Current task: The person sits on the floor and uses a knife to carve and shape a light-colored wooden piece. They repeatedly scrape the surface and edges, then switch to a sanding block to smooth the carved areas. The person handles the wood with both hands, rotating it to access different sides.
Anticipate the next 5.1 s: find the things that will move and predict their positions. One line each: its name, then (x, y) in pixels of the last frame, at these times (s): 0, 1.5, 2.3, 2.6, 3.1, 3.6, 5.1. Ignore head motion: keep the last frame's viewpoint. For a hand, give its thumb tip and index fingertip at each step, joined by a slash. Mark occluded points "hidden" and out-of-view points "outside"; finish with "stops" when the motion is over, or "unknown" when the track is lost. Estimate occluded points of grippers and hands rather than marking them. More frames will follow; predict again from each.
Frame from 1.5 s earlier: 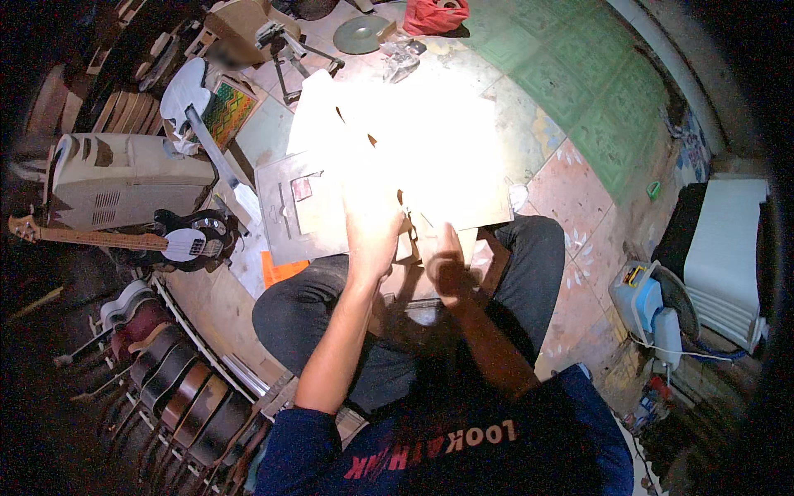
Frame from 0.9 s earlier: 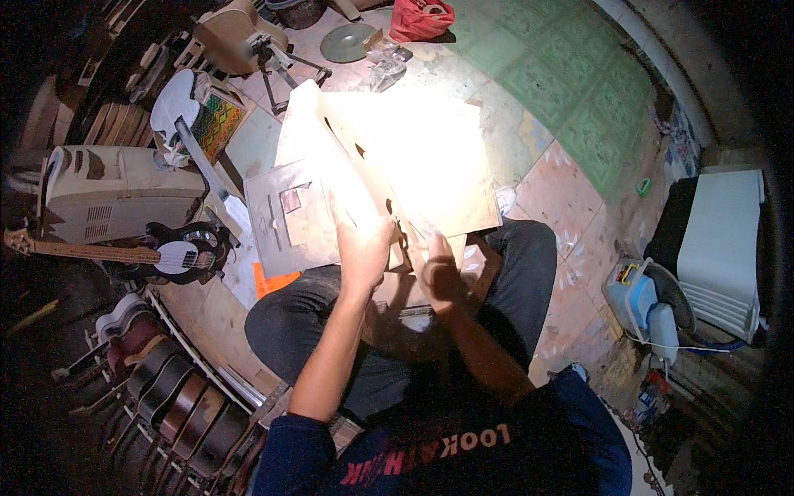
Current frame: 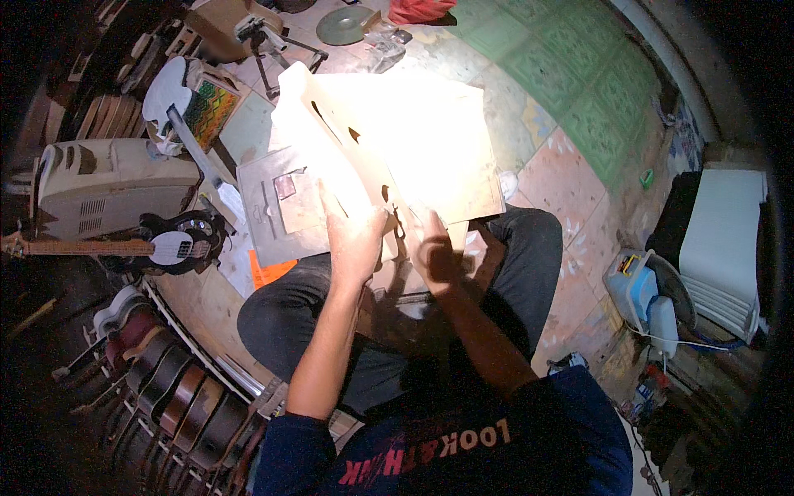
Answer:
light wooden guitar body: (340, 153) (333, 175) (330, 176) (330, 178) (339, 206) (358, 211) (356, 211)
carving knife: (413, 217) (396, 239) (394, 238) (388, 236) (433, 259) (415, 257) (399, 253)
left hand: (376, 210)/(330, 176) (351, 211)/(326, 182) (346, 216)/(324, 190) (348, 216)/(333, 192) (315, 242)/(326, 232) (342, 227)/(325, 246) (346, 227)/(329, 250)
right hand: (407, 232)/(418, 224) (434, 267)/(407, 242) (429, 256)/(399, 237) (427, 252)/(394, 234) (425, 265)/(424, 254) (419, 259)/(417, 249) (414, 260)/(407, 252)

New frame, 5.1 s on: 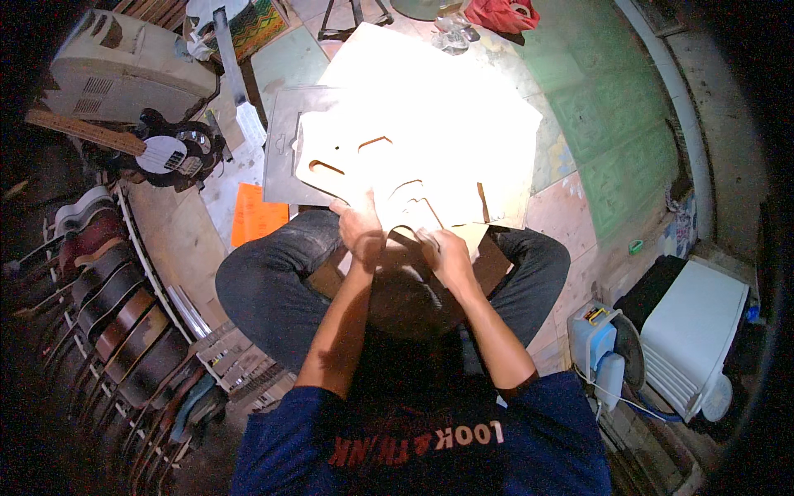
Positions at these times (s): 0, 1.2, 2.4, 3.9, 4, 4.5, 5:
light wooden guitar body: (385, 176) (388, 171) (390, 175) (399, 166) (384, 163) (383, 162) (395, 123)
carving knife: (414, 233) (421, 216) (432, 239) (474, 243) hidden hidden hidden
left hand: (370, 188)/(341, 205) (373, 187)/(343, 201) (358, 187)/(341, 198) (429, 231)/(420, 182) (416, 227)/(407, 179) (425, 230)/(406, 181) (402, 183)/(369, 129)
right hand: (428, 245)/(422, 234) (440, 247)/(429, 221) (443, 268)/(435, 244) (472, 255)/(482, 235) (443, 243)/(458, 220) (424, 251)/(436, 230) (526, 293)/(530, 285)

